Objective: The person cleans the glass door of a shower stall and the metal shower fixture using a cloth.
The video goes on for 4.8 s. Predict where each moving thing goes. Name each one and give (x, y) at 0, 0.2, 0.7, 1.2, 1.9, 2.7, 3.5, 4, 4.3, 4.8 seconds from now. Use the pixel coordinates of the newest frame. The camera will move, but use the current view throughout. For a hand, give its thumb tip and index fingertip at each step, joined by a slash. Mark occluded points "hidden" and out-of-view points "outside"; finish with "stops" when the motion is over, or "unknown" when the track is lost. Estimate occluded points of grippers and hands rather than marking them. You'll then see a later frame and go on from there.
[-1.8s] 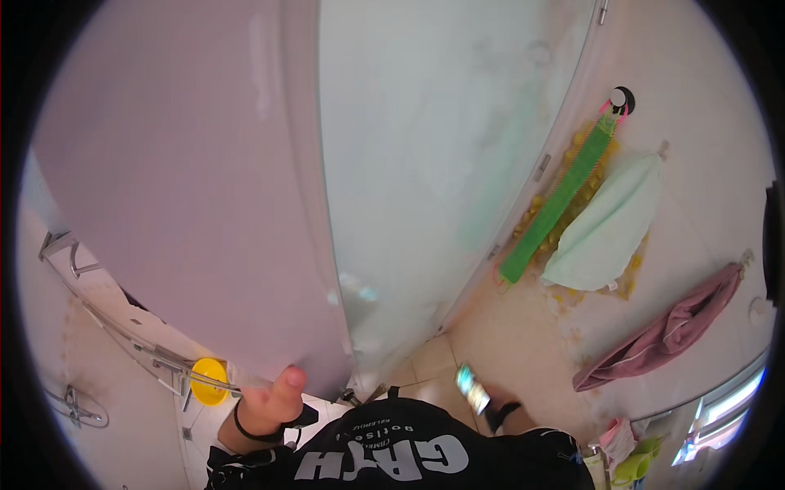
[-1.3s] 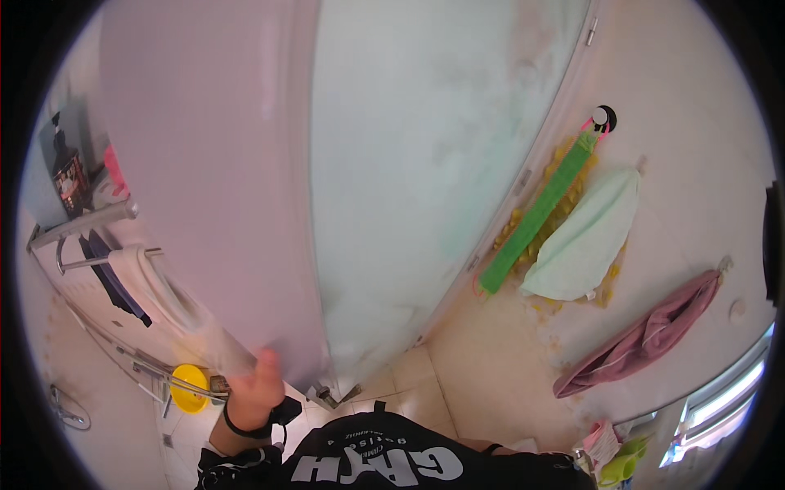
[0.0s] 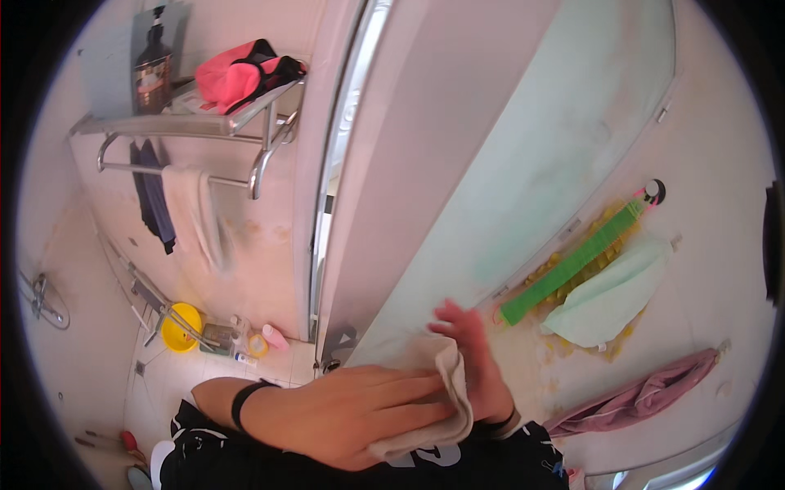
beige cleaning cloth: (439, 398) (403, 370) (686, 153) (350, 256) (359, 72) (430, 3) (510, 23) hidden (694, 417) (468, 470)
frosted glass door: (503, 196) (503, 196) (505, 185) (526, 172) (507, 142) (536, 145) (544, 178) (633, 280) (638, 295) (625, 327)
left hand: (412, 432)/(451, 409) (390, 386)/(401, 354) (368, 312)/(344, 277) (370, 304)/(348, 284) (350, 263)/(347, 237) (360, 308)/(358, 286) (372, 366)/(374, 334) (441, 446)/(455, 388) (464, 455)/(477, 408) (485, 468)/(499, 425)
right hand: (434, 384)/(461, 311) (401, 380)/(385, 334) (700, 176)/(707, 151) (375, 281)/(318, 261) (349, 117)/(350, 53) (423, 61)/outside (474, 116)/outside unknown

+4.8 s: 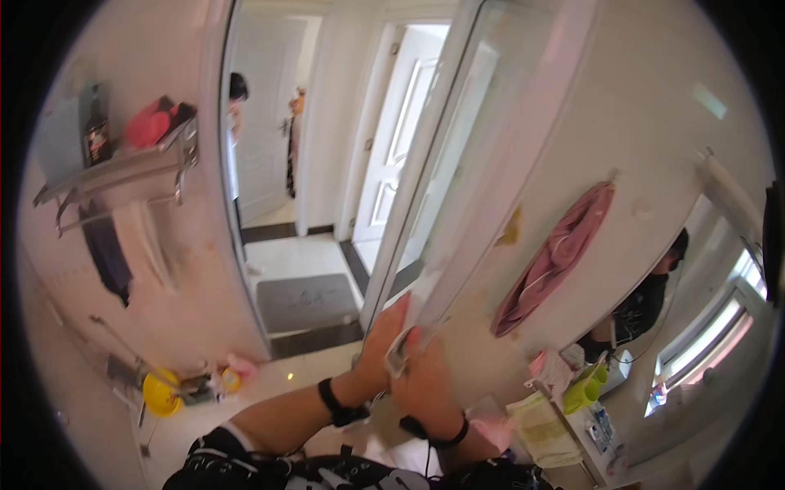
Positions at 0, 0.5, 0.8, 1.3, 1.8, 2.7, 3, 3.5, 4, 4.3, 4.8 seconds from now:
beige cleaning cloth: (402, 349) (598, 94) (503, 243) (515, 146) (456, 266) (544, 224) (412, 348) (467, 284) (376, 361) (336, 308) (262, 273)
frosted glass door: (466, 184) (473, 214) (465, 215) (449, 258) (451, 245) (438, 283) (433, 254) (439, 252) (426, 239) (383, 197) (325, 190)
left hand: (421, 346)/(405, 298) (439, 350)/(426, 301) (427, 348)/(415, 299) (416, 350)/(410, 298) (429, 349)/(414, 298) (401, 373)/(384, 332) (401, 367)/(387, 328) (404, 377)/(387, 338) (369, 379)/(361, 337) (335, 361)/(331, 318) (276, 303)/(277, 293)
right hand: (389, 364)/(415, 327) (565, 110)/(567, 114) (460, 264)/(493, 212) (485, 188)/(521, 107) (428, 285)/(463, 242) (519, 258)/(528, 207) (404, 349)/(421, 327) (457, 283)/(492, 253) (369, 361)/(390, 338) (327, 308)/(349, 285) (262, 275)/(273, 258)

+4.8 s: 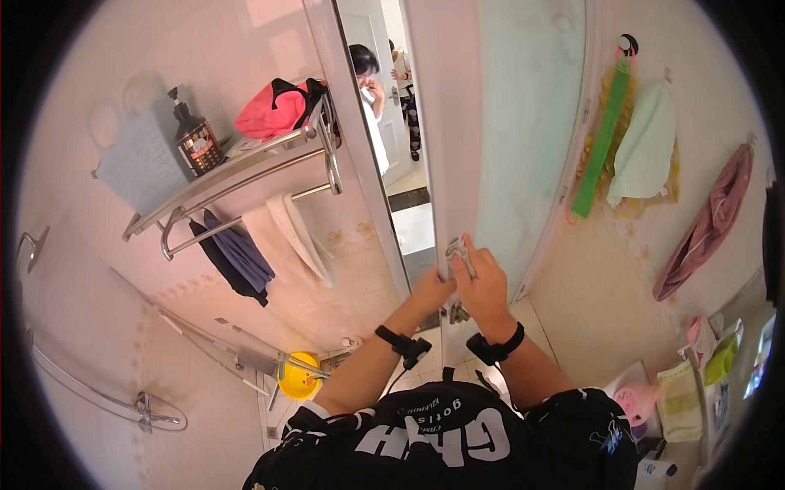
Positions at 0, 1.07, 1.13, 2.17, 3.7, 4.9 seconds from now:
beige cleaning cloth: (460, 255) (544, 284) (547, 304) (604, 326) hidden (587, 327)
frosted glass door: (509, 153) (557, 168) (566, 173) (635, 164) (594, 220) (584, 288)
left hand: (460, 282)/(457, 269) (517, 319)/(510, 304) (530, 327)/(525, 303) (577, 349)/(569, 313) (567, 339)/(553, 310) outside/(373, 485)
right hand: (460, 258)/(471, 237) (519, 299)/(538, 251) (524, 322)/(540, 280) (583, 326)/(616, 289) unknown

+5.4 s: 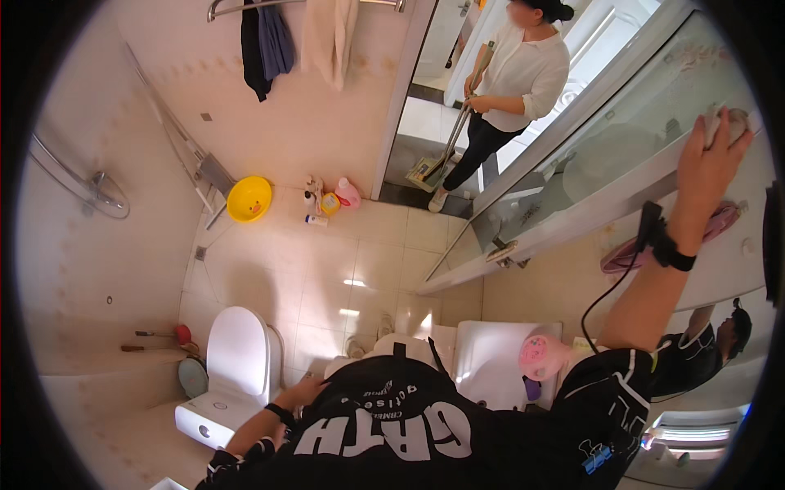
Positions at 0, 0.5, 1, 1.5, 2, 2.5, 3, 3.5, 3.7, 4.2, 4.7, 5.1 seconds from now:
beige cleaning cloth: (724, 126) (606, 213) (562, 249) (562, 276) (668, 219) (554, 222) (547, 129) (496, 50) (507, 43) (570, 78) (584, 93) (485, 37)
frosted glass door: (595, 165) (631, 144) (646, 159) (647, 180) (641, 180) (597, 161) (583, 109) (536, 30) (529, 22) (512, 26) (536, 29) (555, 38)
left hand: (329, 384)/(328, 385) (330, 346)/(318, 348) (424, 289)/(414, 289) (438, 273)/(433, 270) (493, 248)/(500, 245) (479, 245)/(495, 241) (457, 166)/(465, 162) (431, 91)/(440, 101) (424, 73)/(434, 83) (395, 62)/(396, 65) (435, 42)/(417, 43) (454, 44)/(449, 43)
right hand: (698, 118)/(719, 106) (587, 207)/(612, 194) (546, 254)/(561, 232) (547, 272)/(573, 259) (643, 219)/(673, 198) (532, 225)/(560, 213) (509, 131)/(558, 118) (469, 61)/(495, 34) (479, 47)/(504, 28) (552, 76)/(572, 71) (570, 90)/(583, 87) (468, 45)/(483, 26)

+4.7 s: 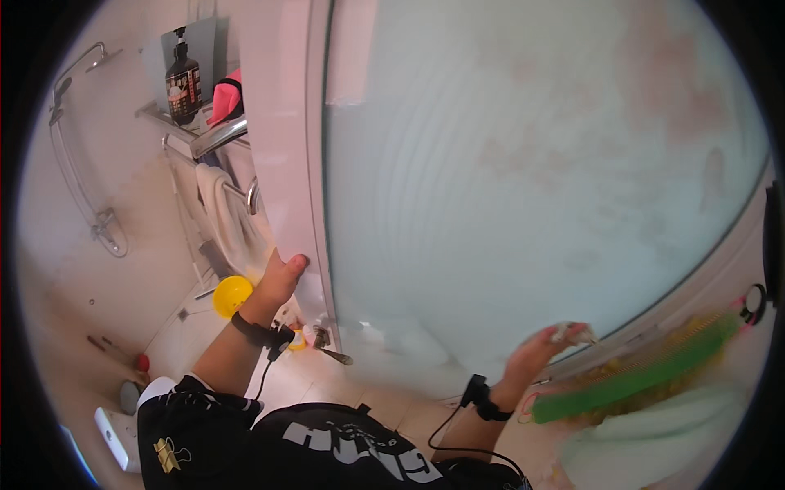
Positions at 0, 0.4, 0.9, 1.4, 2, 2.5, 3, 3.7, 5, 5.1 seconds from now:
beige cleaning cloth: (572, 334) (359, 258) (355, 285) (442, 451) (531, 427) (460, 446) (593, 341) (584, 327) (310, 291) (318, 285)
frosted glass door: (503, 220) (509, 255) (489, 256) (457, 246) (482, 249) (446, 273) (485, 265) (469, 225) (448, 277) (461, 267)
left hand: (300, 255)/(306, 242) (338, 256)/(346, 247) (330, 288)/(336, 271) (324, 254)/(330, 242) (310, 241)/(322, 224) (325, 272)/(332, 256) (310, 299)/(316, 279) (267, 296)/(276, 264) (304, 332)/(307, 300) (305, 328)/(311, 300)
right hand: (548, 329)/(578, 321) (334, 270)/(358, 238) (333, 308)/(342, 275) outside outside (526, 459)/(509, 444) (568, 340)/(592, 325) (563, 325)/(602, 314) (291, 315)/(310, 268) (290, 313)/(302, 269)

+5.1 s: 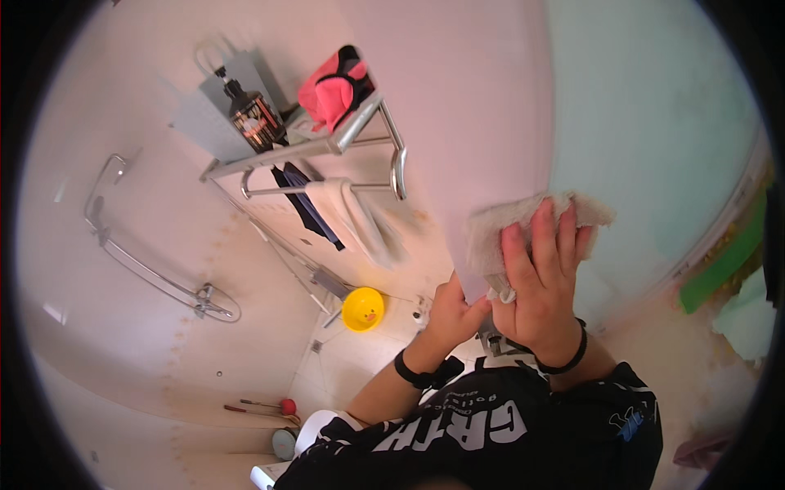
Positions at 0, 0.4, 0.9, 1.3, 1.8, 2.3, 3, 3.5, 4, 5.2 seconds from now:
beige cleaning cloth: (530, 233) (725, 151) (728, 229) (576, 178) (529, 300) (696, 205) (700, 192) (632, 147) hidden hidden
frosted glass door: (626, 171) (594, 157) (611, 161) (603, 141) (602, 207) (590, 265) (620, 215) (626, 184) (621, 129) (651, 124)
left hand: (493, 296)/(485, 266) (437, 259)/(432, 242) (414, 263)/(423, 235) (464, 285)/(468, 264) (487, 285)/(489, 269) (494, 281)/(499, 264) (497, 286)/(499, 268) (490, 299)/(491, 281) (440, 274)/(440, 261) (481, 252)/(489, 231)
right hand: (503, 277)/(513, 221) (701, 163)/(725, 138) (715, 233)/(733, 220) (551, 238)/(546, 178) (502, 318)/(515, 295) (645, 220)/(678, 198) (720, 159)/(706, 151) (600, 184)/(618, 117) unknown

